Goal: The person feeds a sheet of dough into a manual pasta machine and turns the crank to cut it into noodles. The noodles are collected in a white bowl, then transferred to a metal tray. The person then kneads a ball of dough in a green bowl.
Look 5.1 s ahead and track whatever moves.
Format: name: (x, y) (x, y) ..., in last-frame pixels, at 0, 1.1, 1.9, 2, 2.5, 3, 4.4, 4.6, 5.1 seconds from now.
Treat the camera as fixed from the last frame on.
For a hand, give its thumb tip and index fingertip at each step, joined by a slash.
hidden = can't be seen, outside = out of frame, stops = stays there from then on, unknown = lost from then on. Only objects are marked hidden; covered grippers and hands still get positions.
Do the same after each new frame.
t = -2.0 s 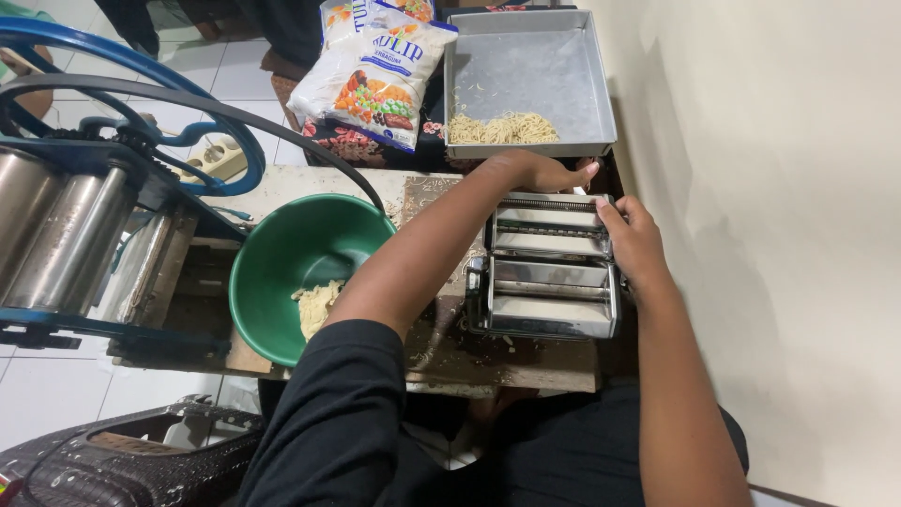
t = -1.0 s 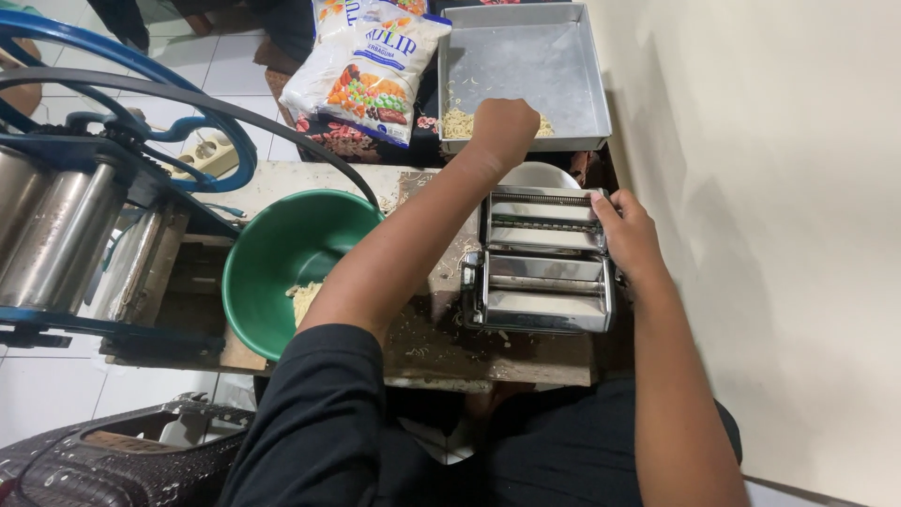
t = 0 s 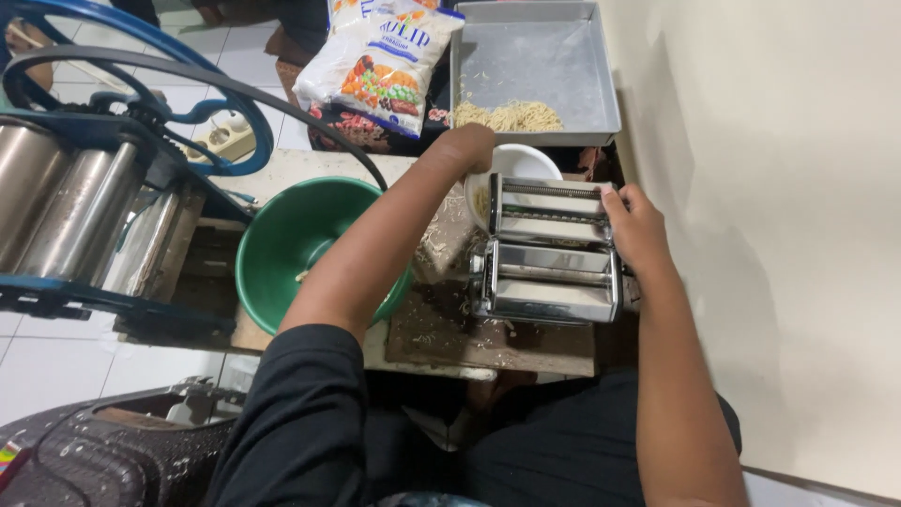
white plastic bowl: (512, 175) (425, 132) hidden hidden (280, 284) (419, 281) (355, 240) (385, 233) (378, 245)
bunch of cut noodles: (481, 203) (434, 129) (479, 240) (477, 243) (489, 263) (515, 280) (501, 245) (496, 239) (490, 248)
left hand: (483, 168)/(482, 161) (396, 102)/(402, 87) (399, 250)/(400, 195) (394, 254)/(401, 199) (457, 282)/(448, 228) (484, 284)/(482, 245) (464, 238)/(467, 200) stops
right hand: (600, 191)/(601, 207) (606, 196)/(611, 218) (509, 218)/(502, 190) (506, 217)/(495, 186) (510, 235)/(511, 230) (528, 258)/(520, 243) (497, 249)/(484, 207) (492, 274)/(481, 240) (488, 273)/(475, 224)

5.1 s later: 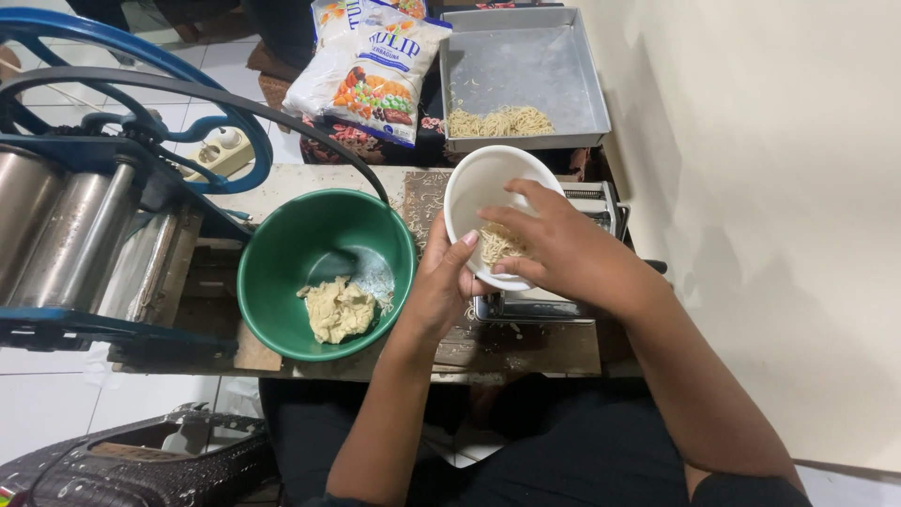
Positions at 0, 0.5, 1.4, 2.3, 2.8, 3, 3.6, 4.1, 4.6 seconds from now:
white plastic bowl: (504, 215) (508, 219) (512, 201) (509, 209) (463, 173) (438, 160) (429, 166) (438, 160) (452, 179)
bunch of cut noodles: (500, 245) (501, 259) (510, 221) (504, 240) (552, 149) (585, 79) (552, 125) (571, 121) (571, 121)
left hand: (475, 232)/(467, 196) (471, 231)/(467, 194) (485, 220)/(463, 189) (479, 227)/(459, 197) (436, 202)/(413, 181) (418, 194)/(392, 182) (418, 198)/(381, 188) (439, 195)/(385, 181) (459, 202)/(402, 186)
right hand: (500, 270)/(483, 222) (524, 280)/(486, 258) (527, 224)/(505, 206) (506, 263)/(484, 226) (563, 156)/(567, 120) (589, 83)/(597, 61) (566, 123)/(565, 120) (573, 108)/(574, 100) (560, 193)/(558, 183)

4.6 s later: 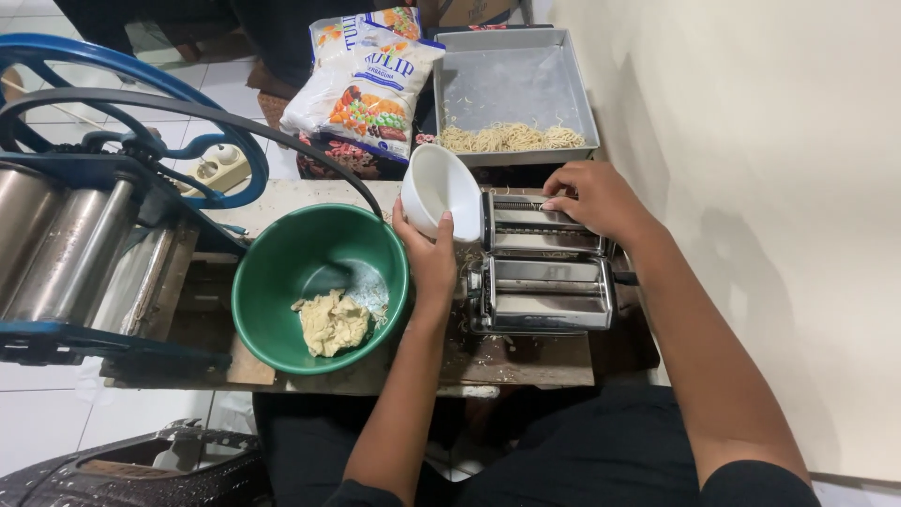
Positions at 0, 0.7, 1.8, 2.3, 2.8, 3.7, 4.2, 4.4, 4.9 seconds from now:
white plastic bowl: (442, 194) (448, 211) (456, 212) (484, 212) (514, 199) stops
left hand: (450, 216)/(395, 201) (443, 228)/(406, 220) (442, 238)/(415, 218) (476, 229)/(457, 218) (484, 234)/(481, 231) (452, 313)/(466, 288) (330, 282)/(335, 259) (322, 285)/(326, 271) (332, 269)/(333, 274)
right hand: (549, 207)/(547, 197) (564, 189)/(572, 190) (565, 120)/(563, 116) (590, 167)/(596, 160) (554, 201)/(563, 183) (533, 220)/(536, 201) (349, 307)/(345, 289) (348, 334)/(341, 317) (335, 320)/(343, 294)

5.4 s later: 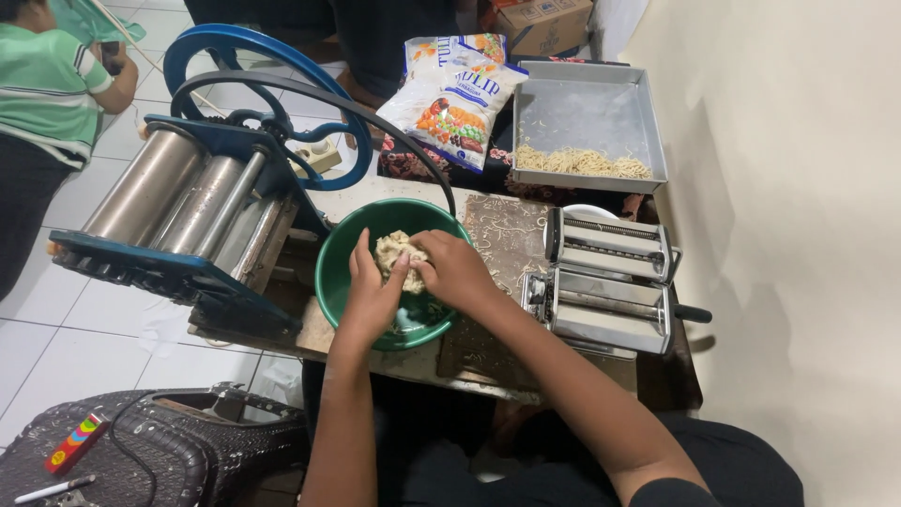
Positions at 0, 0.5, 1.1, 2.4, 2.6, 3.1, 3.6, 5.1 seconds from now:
large lump of dough: (401, 261) (416, 260) (416, 268) (401, 265) (399, 271) (383, 267) (383, 267) (405, 273)
left hand: (405, 253)/(367, 232) (429, 263)/(397, 242) (439, 292)/(405, 233) (423, 298)/(391, 230) (413, 299)/(401, 247) (402, 287)/(377, 240) (408, 298)/(369, 235) (399, 305)/(403, 253)
right hand: (415, 264)/(411, 245) (436, 273)/(445, 252) (428, 288)/(439, 269) (438, 295)/(423, 286) (430, 301)/(419, 293) (398, 270)/(399, 261) (386, 263)/(396, 252) (430, 301)/(399, 283)

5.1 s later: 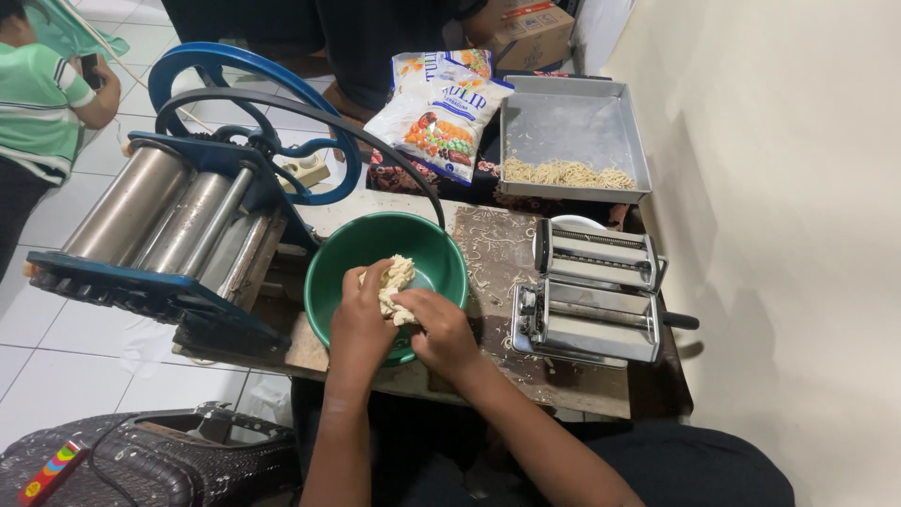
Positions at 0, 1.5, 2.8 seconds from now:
large lump of dough: (394, 286) (383, 298) (346, 314)
small piece of dough: hidden (412, 319) (635, 255)
left hand: (388, 318)/(392, 266) (397, 306)/(377, 286) (440, 271)/(405, 239)
right hand: (419, 314)/(388, 296) (413, 321)/(396, 306) (623, 254)/(635, 244)

